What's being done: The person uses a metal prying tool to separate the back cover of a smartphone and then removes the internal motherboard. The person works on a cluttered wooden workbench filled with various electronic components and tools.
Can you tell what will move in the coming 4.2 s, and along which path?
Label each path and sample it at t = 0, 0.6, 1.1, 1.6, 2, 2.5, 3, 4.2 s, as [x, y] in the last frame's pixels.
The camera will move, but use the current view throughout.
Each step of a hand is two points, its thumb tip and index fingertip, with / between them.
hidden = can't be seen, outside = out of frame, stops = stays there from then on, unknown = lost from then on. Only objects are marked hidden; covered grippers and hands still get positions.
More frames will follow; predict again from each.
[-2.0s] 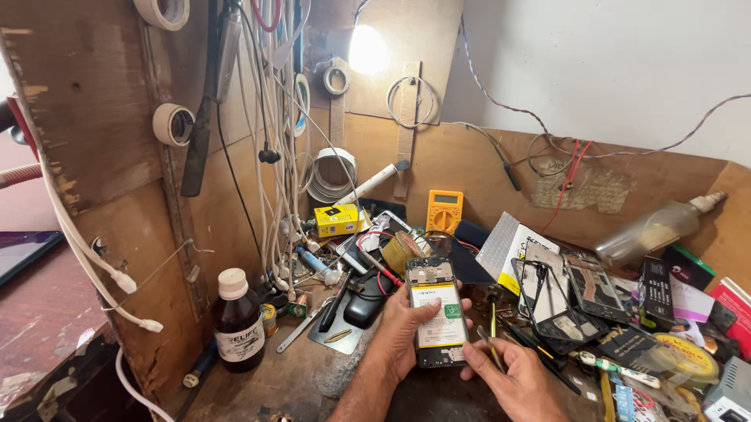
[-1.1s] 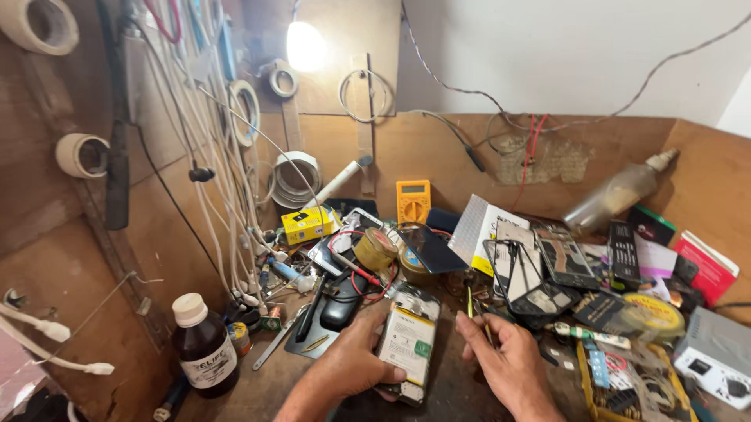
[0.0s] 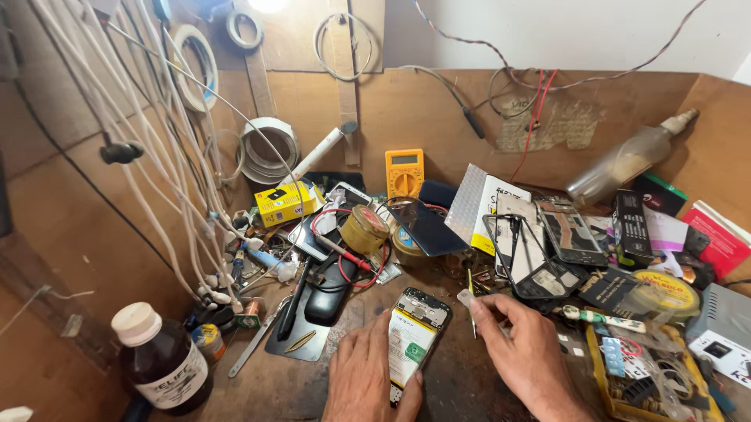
opened smartphone with exposed battery: [411, 340] [413, 356] [412, 355] [417, 362] [420, 378] [405, 410] [409, 388] [411, 339]
flat metal prying tool: [476, 307] [519, 359] [519, 359] [523, 377] [523, 397] [524, 404] [527, 412] [524, 353]
yellow precision screwdriver: [471, 290] [471, 290] [471, 290] [471, 290] [471, 290] [471, 290] [471, 290] [498, 265]
black and silver motherboard cover plate: [424, 308] [426, 317] [425, 317] [429, 329] [431, 349] [415, 393] [422, 344] [426, 311]
left hand: [413, 378]/[379, 311] [417, 397]/[376, 324] [417, 397]/[379, 329] [397, 385]/[386, 351] [395, 406]/[396, 388] outside/[394, 411] outside/[386, 379] [417, 375]/[401, 330]
right hand: [470, 302]/[479, 310] [513, 342]/[527, 337] [511, 345]/[524, 341] [508, 364]/[521, 350] [514, 389]/[529, 378] unknown

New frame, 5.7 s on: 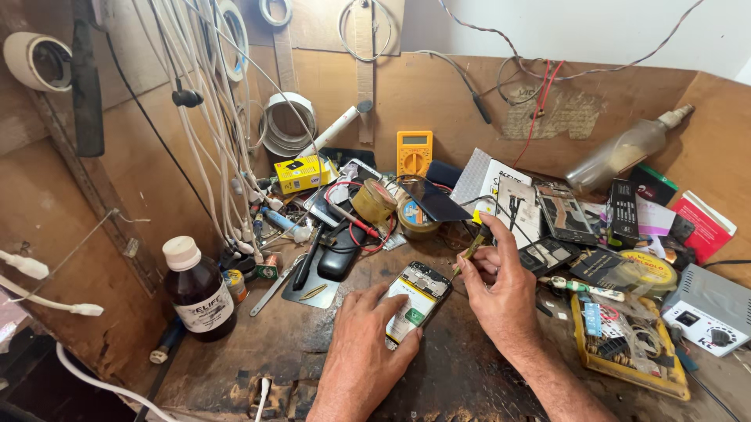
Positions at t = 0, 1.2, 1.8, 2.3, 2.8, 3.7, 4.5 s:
left hand: [415, 338]/[402, 297] [420, 318]/[407, 285] stops
right hand: [462, 261]/[485, 217] [445, 254]/[465, 207] [449, 249]/[469, 205] [454, 243]/[468, 208] [466, 237]/[477, 204] [463, 240]/[475, 206] [465, 242]/[482, 203]

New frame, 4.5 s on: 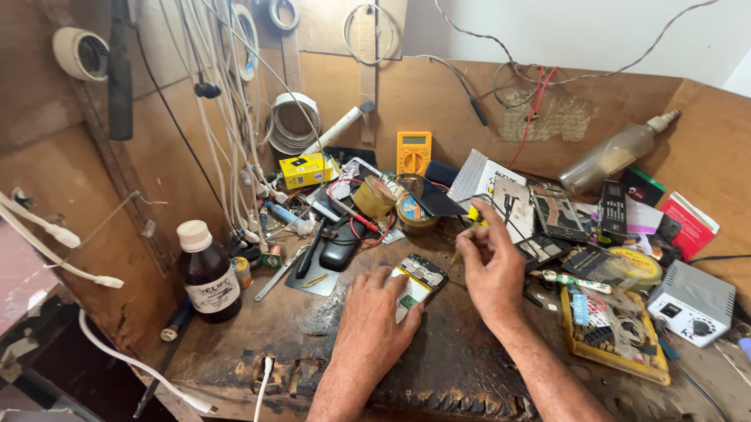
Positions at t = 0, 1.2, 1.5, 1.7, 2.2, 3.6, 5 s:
yellow precision screwdriver: [466, 239] [453, 264] [449, 264] [450, 267] [456, 264] [457, 268] [467, 262]
right hand: [462, 240]/[478, 202] [449, 270]/[458, 265] [454, 273]/[465, 268] [456, 275]/[467, 268] [458, 272]/[467, 262] [454, 275]/[458, 263] [467, 268]/[472, 260]

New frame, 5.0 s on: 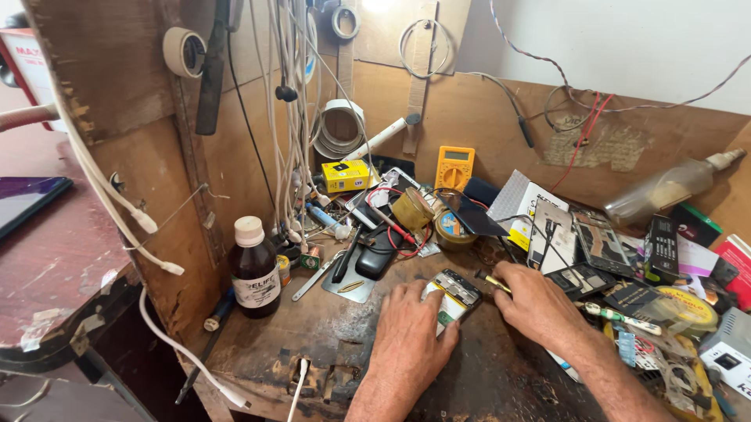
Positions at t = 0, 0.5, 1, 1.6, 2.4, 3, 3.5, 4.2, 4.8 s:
opened smartphone with exposed battery: [447, 305] [435, 295] [433, 295] [434, 296] [431, 296] [430, 296] [429, 299] [369, 317] [369, 317]
yellow precision screwdriver: [496, 284] [511, 276] [492, 308] [470, 330] [469, 322] [483, 313] [499, 300] [502, 299] [564, 283]
black and silver motherboard cover plate: [458, 287] [458, 287] [458, 287] [458, 287] [458, 287] [458, 287] [458, 287] [460, 276] [463, 266]
left hand: [453, 327]/[438, 295] [443, 318]/[426, 286] [440, 318]/[424, 285] [439, 318]/[425, 285] [438, 318]/[429, 284] [437, 319]/[426, 285] [436, 314]/[415, 274] [444, 291]/[423, 259] [445, 274]/[444, 246]
right hand: [497, 290]/[502, 283] [491, 277]/[497, 272] [476, 306]/[475, 297] [462, 328]/[455, 306] [460, 324]/[451, 296] [467, 304]/[468, 288] [482, 291]/[486, 278] [486, 286]/[490, 276] [557, 271]/[564, 259]

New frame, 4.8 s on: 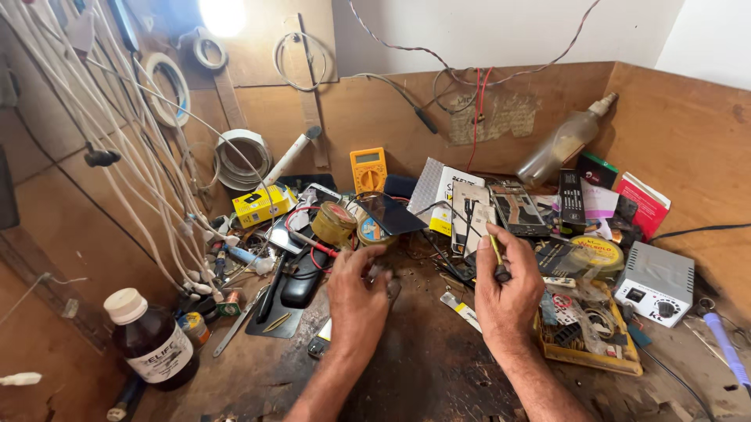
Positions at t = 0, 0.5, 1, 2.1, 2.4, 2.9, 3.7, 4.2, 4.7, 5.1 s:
opened smartphone with exposed battery: [322, 340] [322, 340] [322, 340] [370, 324] [369, 320] [371, 309] [379, 309] stops
yellow precision screwdriver: [496, 254] [515, 260] [508, 259] [430, 285] [426, 287] [424, 285] hidden hidden hidden hidden
black and silver motherboard cover plate: [378, 272] [469, 261] [471, 277] hidden hidden hidden [420, 300] stops
left hand: [389, 274]/[381, 247] [460, 267]/[446, 247] [459, 280]/[453, 242] [395, 320]/[350, 285] [392, 318]/[336, 276] [374, 293]/[374, 274] [383, 290]/[381, 260] stops
right hand: [487, 244]/[491, 231] [501, 242]/[506, 236] [491, 250]/[495, 240] [434, 294]/[431, 279] [434, 293]/[432, 282] [434, 290]/[433, 280] [401, 275]/[397, 271] [404, 265]/[399, 267] [411, 274]/[406, 270] [410, 271]/[407, 272]

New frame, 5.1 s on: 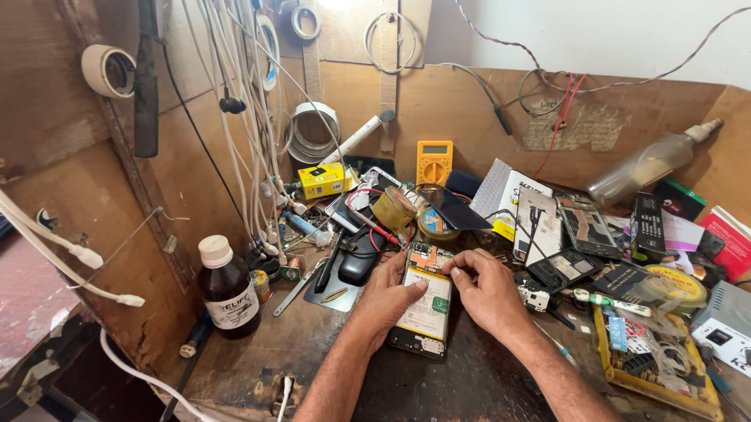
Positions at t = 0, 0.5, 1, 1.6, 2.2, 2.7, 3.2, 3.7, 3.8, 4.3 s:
right hand: [454, 271]/[450, 271] [445, 294]/[444, 283] [450, 289]/[446, 273] [441, 296]/[438, 276] [503, 264]/[499, 256] [494, 270]/[491, 262] stops

